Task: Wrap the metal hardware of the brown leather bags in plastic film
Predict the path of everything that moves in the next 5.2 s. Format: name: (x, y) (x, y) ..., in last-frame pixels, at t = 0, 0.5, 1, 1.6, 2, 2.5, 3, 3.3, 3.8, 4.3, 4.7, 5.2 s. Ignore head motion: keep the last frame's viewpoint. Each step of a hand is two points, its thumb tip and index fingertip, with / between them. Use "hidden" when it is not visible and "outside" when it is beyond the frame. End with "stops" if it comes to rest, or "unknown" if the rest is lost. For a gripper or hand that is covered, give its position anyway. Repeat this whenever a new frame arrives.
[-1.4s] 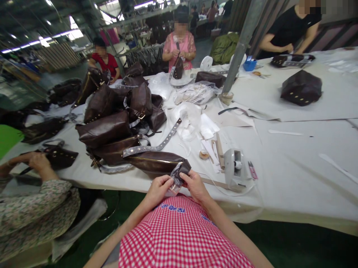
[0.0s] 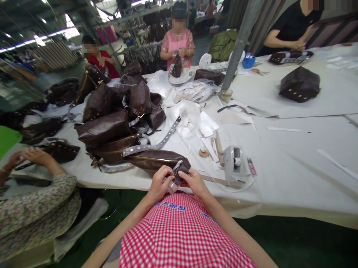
left hand: (173, 176)/(173, 179) (174, 176)/(174, 179) (174, 175)/(174, 178) (173, 181)/(174, 183) (174, 177)/(174, 184) (178, 187)/(177, 189) (179, 184)/(179, 188) (178, 177)/(179, 185) (178, 178)/(175, 180) (175, 170)/(175, 179) (171, 181)/(173, 180) (174, 182)/(175, 183)
right hand: (179, 172)/(178, 172) (178, 173)/(177, 173) (177, 173)/(176, 173) (178, 174)/(178, 169) (178, 173)/(179, 173) (176, 174)/(176, 173) (176, 175)/(177, 176) (177, 176)/(178, 178) (177, 175)/(177, 178) (179, 179)/(178, 174) (180, 179)/(179, 173) (181, 183)/(181, 179)

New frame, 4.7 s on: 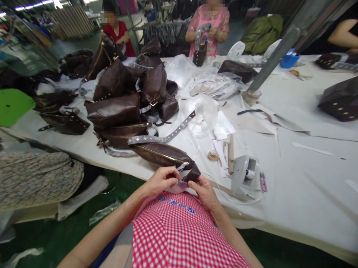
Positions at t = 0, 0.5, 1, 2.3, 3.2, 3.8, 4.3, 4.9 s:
left hand: (178, 182)/(180, 182) (181, 184)/(182, 186) (180, 187)/(178, 187) (177, 185)/(178, 187) (176, 184)/(172, 183) (174, 186)/(174, 190) (175, 184)/(175, 184) (178, 185)/(178, 188)
right hand: (188, 182)/(186, 175) (188, 186)/(188, 181) (185, 189)/(185, 183) (184, 185)/(182, 179) (184, 189)/(179, 180) stops

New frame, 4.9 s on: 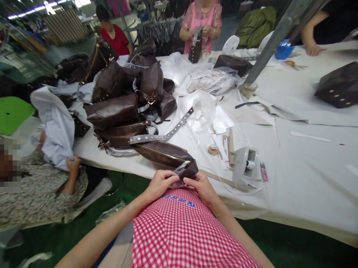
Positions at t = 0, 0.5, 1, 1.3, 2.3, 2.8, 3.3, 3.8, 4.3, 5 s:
brown leather bag with studded strap: (166, 156) (166, 151) (166, 152) (157, 146) (157, 149) (158, 147) (158, 145) (156, 147) (159, 146) (164, 149)
small clear plastic film piece: (178, 182) (173, 179) (171, 177) (164, 167) (176, 133) (175, 129) (177, 126) (165, 142) (164, 167) (172, 172)
left hand: (179, 179)/(180, 182) (182, 168)/(180, 171) (188, 164)/(186, 168) (184, 152)/(179, 161) (184, 140)/(189, 144) (184, 134)/(190, 139) (182, 131)/(189, 133) (184, 147)/(187, 138) (161, 155)/(170, 158) (184, 163)/(184, 166)
right hand: (183, 180)/(182, 175) (188, 168)/(186, 175) (191, 172)/(187, 158) (183, 163)/(176, 153) (180, 147)/(178, 148) (185, 140)/(182, 149) (187, 138)/(184, 147) (186, 147)/(180, 145) (185, 152)/(175, 150) (195, 164)/(192, 168)

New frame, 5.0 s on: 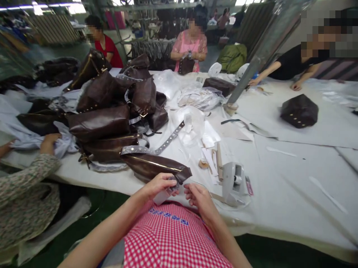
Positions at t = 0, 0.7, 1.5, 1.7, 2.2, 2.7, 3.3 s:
small clear plastic film piece: (166, 194) (168, 196) (176, 194) stops
left hand: (179, 183)/(179, 186) (178, 186)/(179, 192) (185, 180)/(183, 179) (186, 181)/(184, 180) (185, 181)/(181, 180) (185, 180)/(183, 180) (185, 181)/(179, 184)
right hand: (190, 183)/(186, 187) (180, 181)/(180, 182) (188, 189)/(190, 189) (188, 188)/(188, 190) (187, 187)/(187, 191) stops

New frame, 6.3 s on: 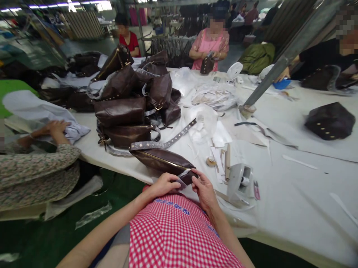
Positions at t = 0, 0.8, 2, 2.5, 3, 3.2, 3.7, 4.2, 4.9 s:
small clear plastic film piece: (180, 183) (180, 186) (172, 181) (174, 181) (173, 183) stops
left hand: (181, 186)/(182, 189) (180, 194)/(184, 188) (171, 179)/(169, 182) (171, 181)/(171, 182) (170, 182)/(169, 184) (170, 185)/(167, 186) (170, 180)/(169, 184) (168, 181)/(167, 184) (168, 182)/(166, 185)
right hand: (193, 177)/(193, 170) (190, 184)/(190, 174) (177, 179)/(173, 180) (177, 180)/(175, 182) (178, 181)/(176, 184) (180, 178)/(178, 181) (181, 181)/(178, 184) (178, 182)/(176, 183) (177, 181)/(174, 184)

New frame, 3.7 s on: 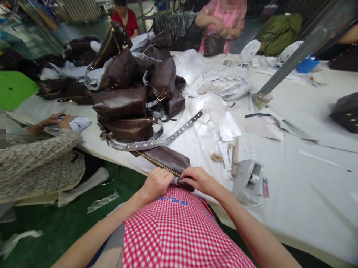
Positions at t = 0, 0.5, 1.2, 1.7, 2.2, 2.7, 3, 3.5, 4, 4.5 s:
small clear plastic film piece: (176, 181) (173, 182) (173, 181) (173, 182) (179, 181) (188, 177) (190, 176) stops
left hand: (173, 179)/(171, 182) (170, 179)/(169, 182) (170, 180)/(168, 183) (171, 183)/(169, 184) (174, 182)/(173, 181) (183, 182)/(181, 178) (185, 179)/(183, 175) (184, 177)/(184, 173) (185, 174)/(185, 172) (184, 173)/(185, 172)
right hand: (184, 180)/(181, 182) (181, 180)/(179, 182) (180, 180)/(176, 183) (183, 177)/(180, 180) (186, 185)/(187, 187) (191, 182)/(189, 187) (191, 181)/(189, 185) (191, 180)/(188, 183) (192, 177)/(190, 181) (189, 175)/(190, 181)

